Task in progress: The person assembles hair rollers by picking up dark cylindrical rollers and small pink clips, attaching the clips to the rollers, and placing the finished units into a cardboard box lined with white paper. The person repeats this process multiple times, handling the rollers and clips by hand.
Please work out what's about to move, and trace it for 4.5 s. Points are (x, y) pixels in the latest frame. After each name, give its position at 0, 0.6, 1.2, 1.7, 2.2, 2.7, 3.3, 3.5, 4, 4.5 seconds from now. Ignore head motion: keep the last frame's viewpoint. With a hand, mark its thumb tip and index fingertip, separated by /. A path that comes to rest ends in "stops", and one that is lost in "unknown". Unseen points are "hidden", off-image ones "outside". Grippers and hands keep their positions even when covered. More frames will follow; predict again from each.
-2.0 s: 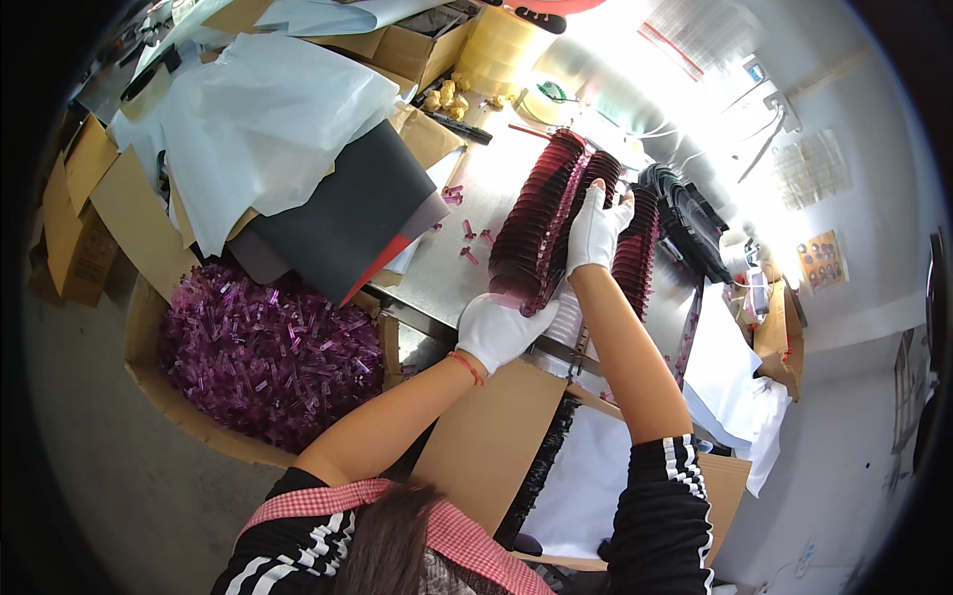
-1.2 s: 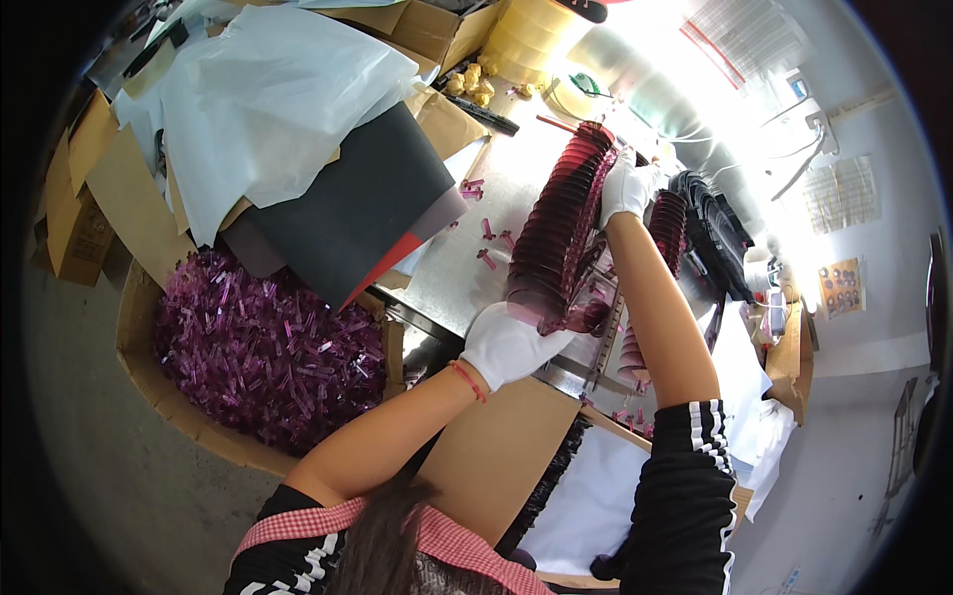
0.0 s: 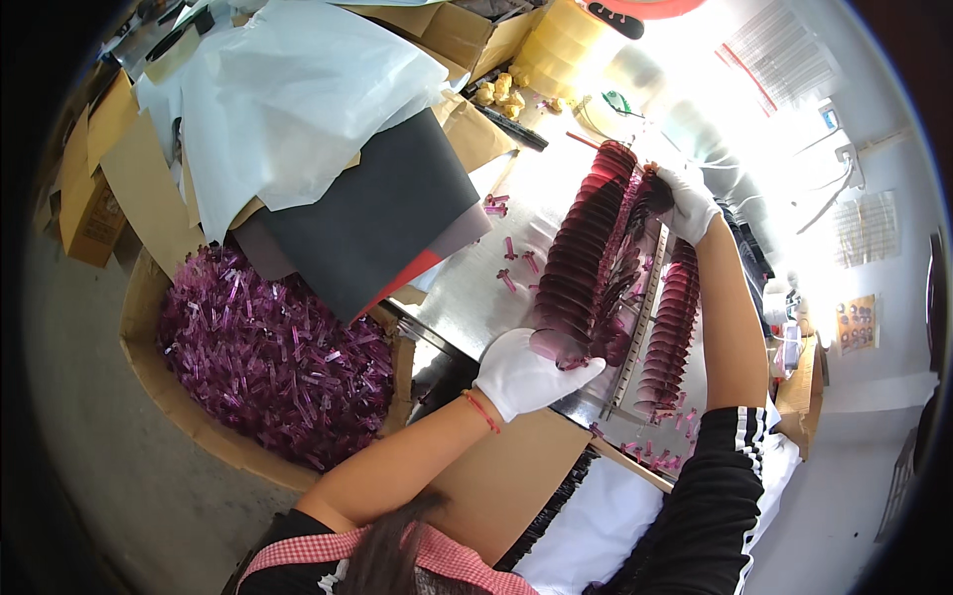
metal rack with rows of tinted lenses: (625, 278) (631, 288) (641, 268) (642, 291) (635, 280) (698, 290) (795, 296) stops
thick stack of dark lenses: (652, 196) (641, 245) (617, 304) (635, 396) (521, 437) (626, 390) (675, 295) (675, 299) (656, 283) (666, 277)
small bunch of purple lenses: hidden hidden hidden (666, 400) (666, 400) (637, 341) (622, 314) (618, 310) (633, 271) (633, 260)
left hand: (597, 368)/(575, 359) (600, 360)/(577, 356) (594, 349)/(574, 329) (592, 409)/(550, 328) (533, 410)/(547, 400) (658, 353)/(664, 348) (701, 238)/(706, 254) (698, 242)/(702, 253) (680, 226)/(684, 239) (693, 223)/(693, 226)
right hand: (650, 163)/(646, 154) (626, 210)/(623, 213) (592, 325)/(599, 299) (612, 403)/(622, 379) (588, 403)/(607, 369) (710, 354)/(720, 324) (589, 336)/(620, 314) (589, 322)/(599, 307) (595, 269)/(595, 268) (616, 258)/(616, 258)

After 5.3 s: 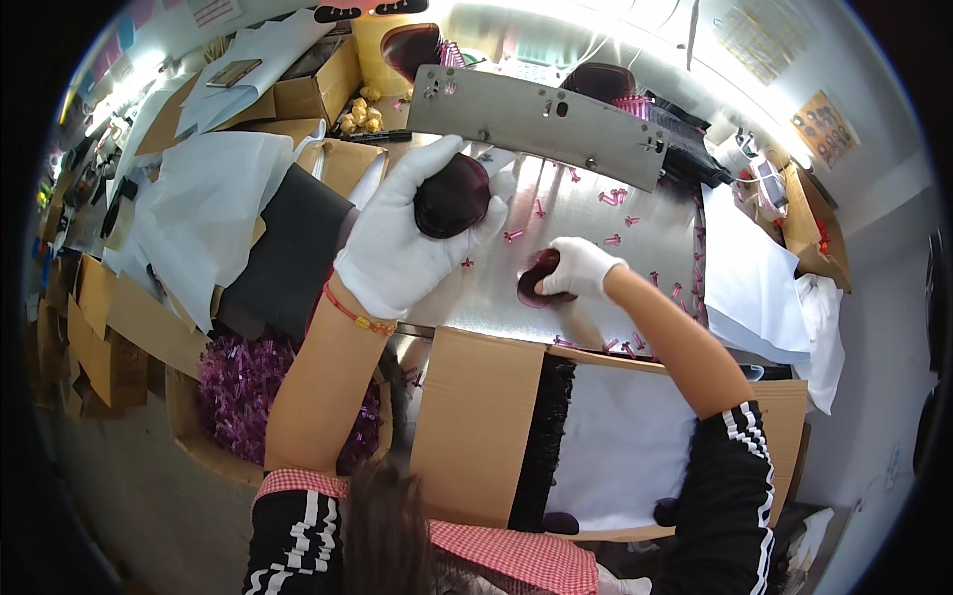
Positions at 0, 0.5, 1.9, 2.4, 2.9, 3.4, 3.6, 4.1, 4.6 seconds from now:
metal rack with rows of tinted lenses: (536, 116) (536, 116) (536, 116) (536, 116) (536, 116) (536, 116) (536, 116) (499, 238) (519, 221)
thick stack of dark lenses: (451, 196) (437, 303) (537, 524) (605, 503) (680, 491) (681, 491) (690, 487) (686, 499) (686, 499)
small bunch of purple lenses: (546, 269) (562, 337) (547, 510) (605, 498) hidden hidden hidden hidden hidden
single purple lens: (536, 290) (556, 340) hidden hidden hidden hidden hidden hidden hidden
left hand: (434, 153)/(455, 148) (431, 243)/(455, 248) (512, 476)/(560, 448) (599, 488)/(595, 444) (638, 501)/(659, 465) (643, 492)/(656, 480) (646, 488)/(662, 468) (351, 258)/(349, 235) (423, 226)/(445, 216)
right hand: (536, 287)/(544, 266) (550, 352)/(564, 316) (542, 513)/(520, 467) (575, 524)/(611, 463) (666, 494)/(667, 471) (670, 504)/(678, 487) (682, 490)/(687, 473) (441, 329)/(450, 305) (494, 324)/(524, 301)

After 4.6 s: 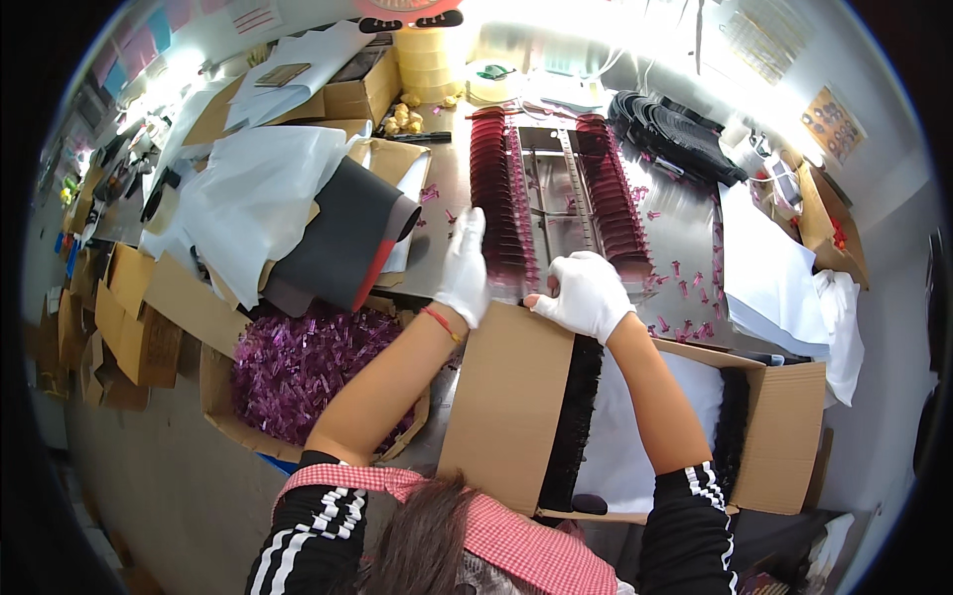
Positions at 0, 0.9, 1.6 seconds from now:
metal rack with rows of tinted lenses: (555, 201) (573, 210) (575, 209)
left hand: (467, 212)/(486, 206) (536, 177)/(481, 153) (549, 178)/(483, 135)
right hand: (531, 303)/(559, 283) (543, 295)/(559, 263) (541, 292)/(553, 277)

